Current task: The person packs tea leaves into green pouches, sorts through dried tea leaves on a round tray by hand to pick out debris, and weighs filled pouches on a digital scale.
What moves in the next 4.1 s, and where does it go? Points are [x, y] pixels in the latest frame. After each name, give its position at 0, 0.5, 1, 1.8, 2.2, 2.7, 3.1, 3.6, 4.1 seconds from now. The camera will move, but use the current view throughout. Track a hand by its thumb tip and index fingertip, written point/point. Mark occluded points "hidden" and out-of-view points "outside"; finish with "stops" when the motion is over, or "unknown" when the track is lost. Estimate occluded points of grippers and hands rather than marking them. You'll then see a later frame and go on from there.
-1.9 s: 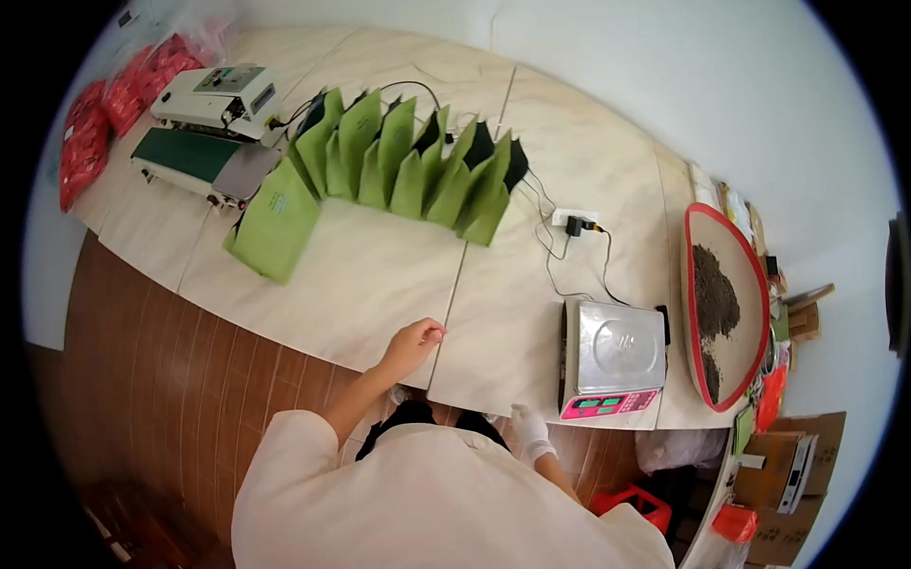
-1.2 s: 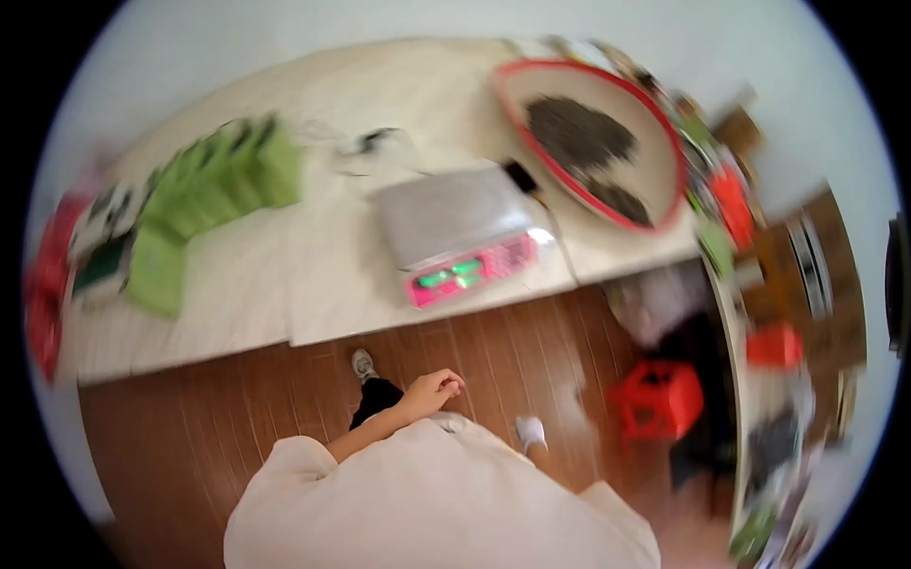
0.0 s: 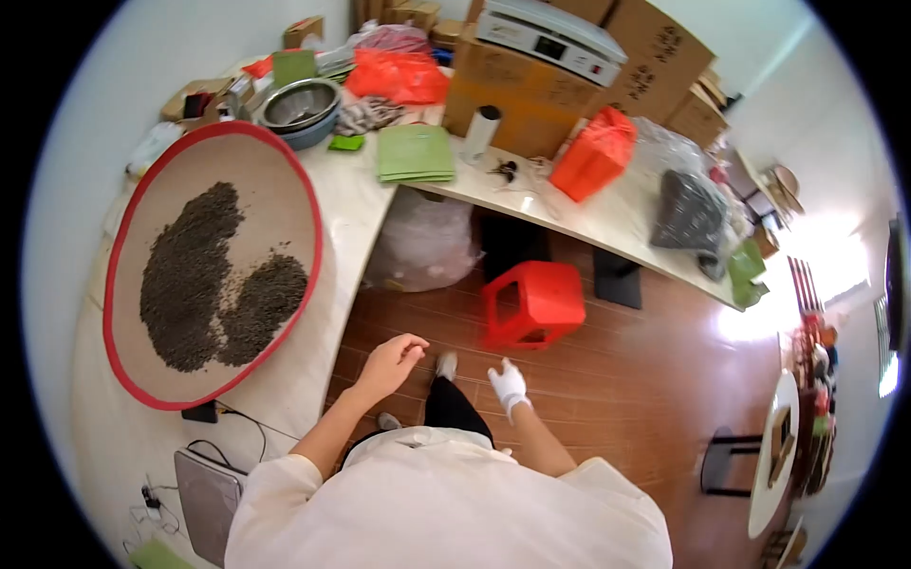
green foil-lined pouch: [416, 151] [408, 153] [411, 153] [315, 439] [246, 420] [267, 421] [260, 371] [319, 251] [381, 248]
left hand: [417, 350]/[422, 346] [347, 290]/[351, 289] [349, 307]/[347, 307] [291, 501]/[296, 472] [269, 491]/[266, 472] [252, 431]/[268, 436] [294, 350]/[296, 367] [362, 283]/[357, 277] [307, 221]/[303, 224]
right hand: [488, 370]/[506, 359] [399, 172]/[404, 143] [406, 161]/[399, 149] [313, 418]/[292, 447] [251, 305]/[216, 318] [292, 412]/[266, 433] [303, 359]/[285, 352] [306, 253]/[295, 259] [336, 223]/[321, 230]

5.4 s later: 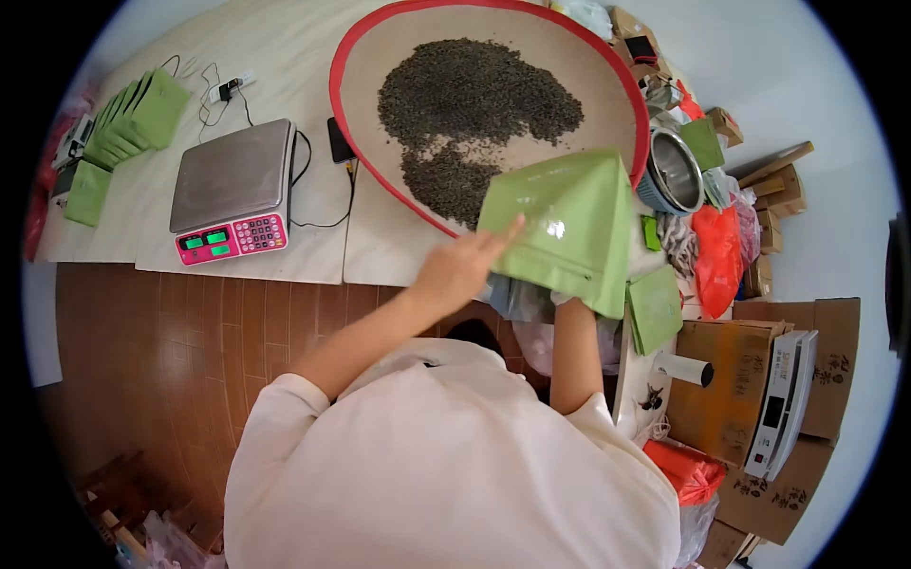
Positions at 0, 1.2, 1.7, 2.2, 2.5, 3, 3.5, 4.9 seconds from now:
green foil-lined pouch: [558, 230] [409, 125] [437, 115] [487, 134] [487, 118] [434, 116] [400, 113] [440, 110]
left hand: [475, 257]/[518, 220] [360, 106]/[353, 102] [400, 100]/[399, 96] [468, 114]/[466, 109] [463, 114]/[460, 112] [399, 98]/[386, 101] [359, 95]/[345, 100] [408, 92]/[398, 92]
right hand: [574, 209]/[560, 194] [460, 215]/[438, 172] [486, 197]/[481, 179] [504, 134]/[496, 115] [462, 142]/[459, 130] [508, 187]/[524, 167] [436, 157]/[437, 134] [485, 193]/[482, 182]

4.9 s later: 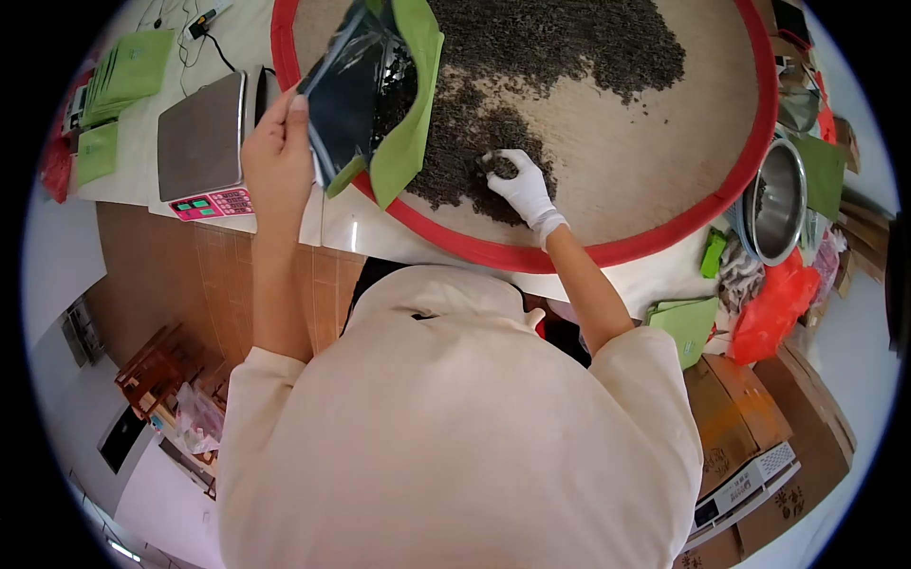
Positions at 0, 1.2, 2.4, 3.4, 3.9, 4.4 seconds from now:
green foil-lined pouch: [373, 100] [425, 97] [280, 117] [325, 102] [455, 132] [449, 134]
left hand: [299, 96]/[298, 82] [359, 80]/[362, 71] [186, 147]/[192, 130] [238, 100]/[244, 77] [414, 93]/[428, 73] [390, 84]/[404, 66]
right hand: [489, 173]/[488, 155] [580, 131]/[565, 107] [442, 169]/[441, 128] [485, 159]/[489, 146] [488, 113]/[501, 80] [607, 128]/[576, 107]

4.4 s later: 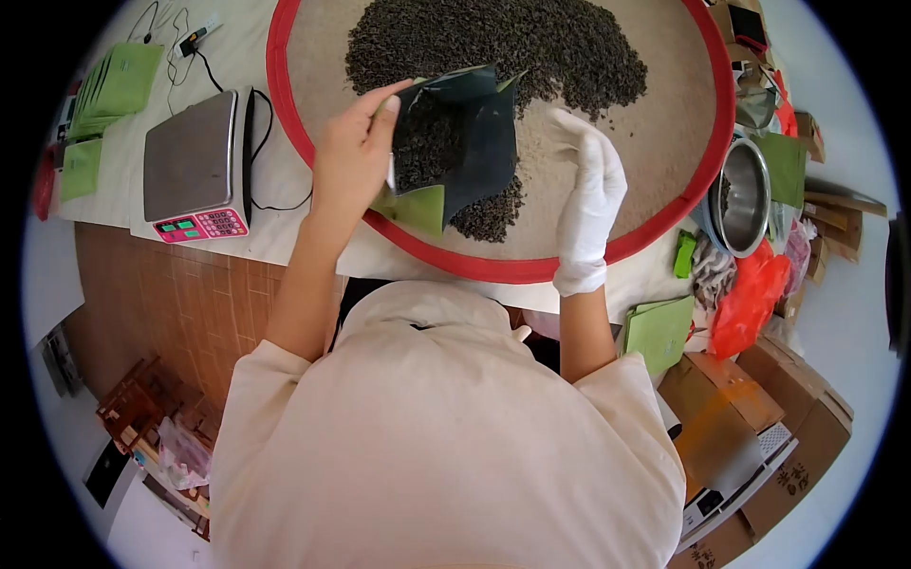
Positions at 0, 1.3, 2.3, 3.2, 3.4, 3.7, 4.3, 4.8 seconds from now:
green foil-lined pouch: [446, 147] [299, 140] [425, 160] [241, 156] [252, 153] [268, 130] [288, 137] [277, 155]
left hand: [396, 100]/[406, 85] [217, 151]/[226, 131] [389, 107]/[400, 91] [148, 186]/[153, 168] [160, 176]/[163, 160] [168, 153]/[173, 131] [193, 144]/[197, 122] [179, 173]/[183, 148]
right hand: [585, 135]/[557, 119] [417, 211]/[406, 162] [419, 124]/[415, 107] [388, 138]/[376, 116] [437, 205]/[416, 186] [470, 152]/[471, 124] [470, 202]/[485, 159] [397, 220]/[391, 175]

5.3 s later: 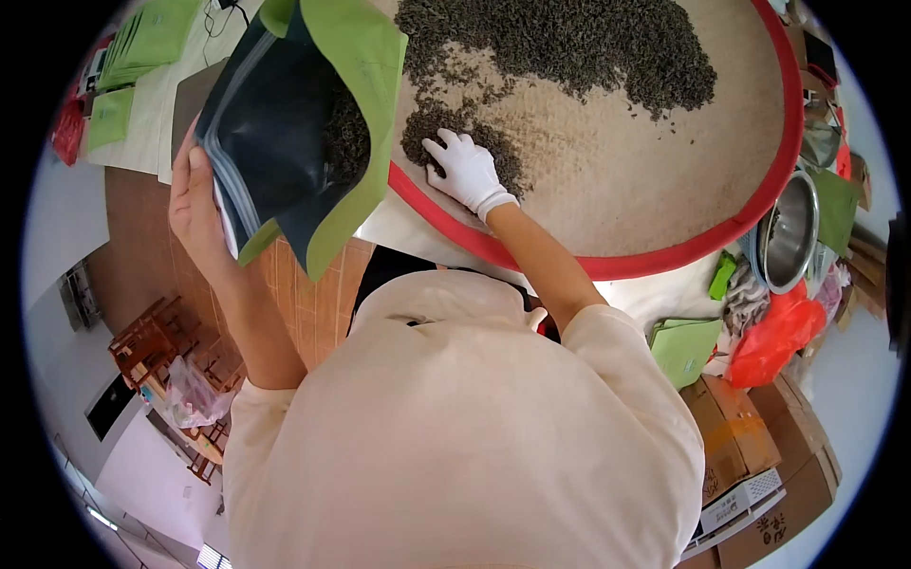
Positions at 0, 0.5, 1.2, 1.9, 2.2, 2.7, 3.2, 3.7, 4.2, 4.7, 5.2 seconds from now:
green foil-lined pouch: [302, 131] [396, 114] [463, 141] [249, 149] [256, 156] [279, 145] [280, 146] [375, 120] [452, 157] [396, 120] [249, 156]
left hand: [193, 152]/[203, 118] [290, 89]/[308, 59] [409, 85]/[428, 64] [162, 183]/[168, 151] [173, 190]/[178, 158] [186, 169]/[196, 134] [188, 168]/[193, 132] [267, 110]/[277, 75] [408, 107]/[421, 82] [291, 110]/[304, 79] [174, 187]/[177, 151]
right hand: [431, 170]/[428, 142] [536, 130]/[527, 119] [526, 102]/[495, 81] [442, 120]/[444, 88] [446, 202]/[429, 181] [463, 225]/[467, 169] [441, 190]/[436, 173] [527, 139]/[504, 140] [499, 81]/[471, 82] [597, 109]/[569, 86] [444, 137]/[455, 104]

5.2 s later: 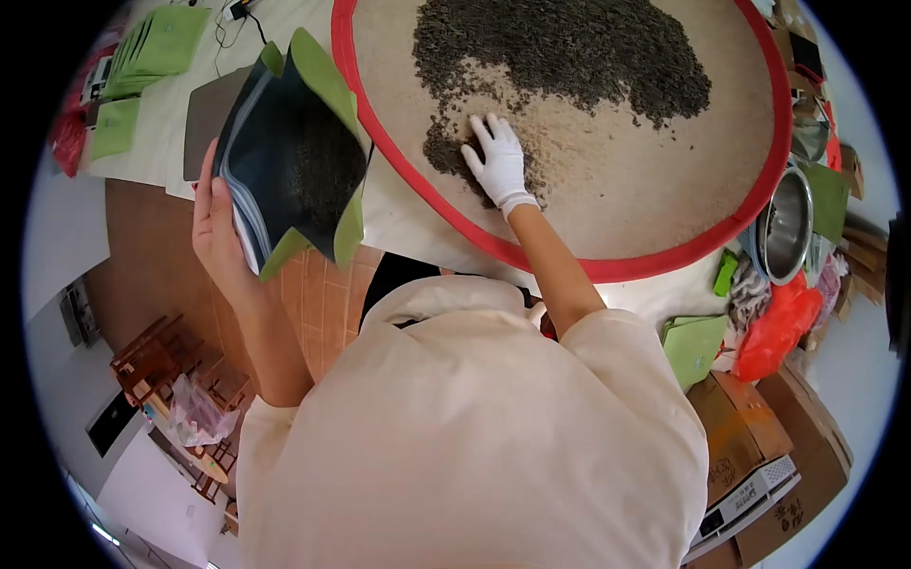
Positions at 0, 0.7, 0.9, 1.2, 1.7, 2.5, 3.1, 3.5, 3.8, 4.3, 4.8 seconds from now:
green foil-lined pouch: [296, 154] [369, 132] [457, 124] [514, 162] [304, 122] [268, 160] [270, 166] [338, 145] [495, 124] [483, 136] [180, 115]
left hand: [216, 178]/[218, 144] [268, 133]/[274, 93] [369, 99]/[382, 65] [456, 104]/[471, 79] [207, 145]/[213, 112] [186, 188]/[191, 155] [188, 203]/[191, 168] [230, 154]/[239, 108] [412, 84]/[429, 50] [409, 90]/[433, 63] [131, 123]/[137, 101]
right hand: [466, 148]/[476, 117] [537, 117]/[520, 124] [623, 82]/[595, 86] [487, 139]/[485, 108] [550, 155]/[571, 132] [470, 182]/[467, 150] [446, 166]/[446, 147] [528, 126]/[500, 131] [658, 78]/[602, 71] [677, 112]/[621, 75] [517, 183]/[557, 178]

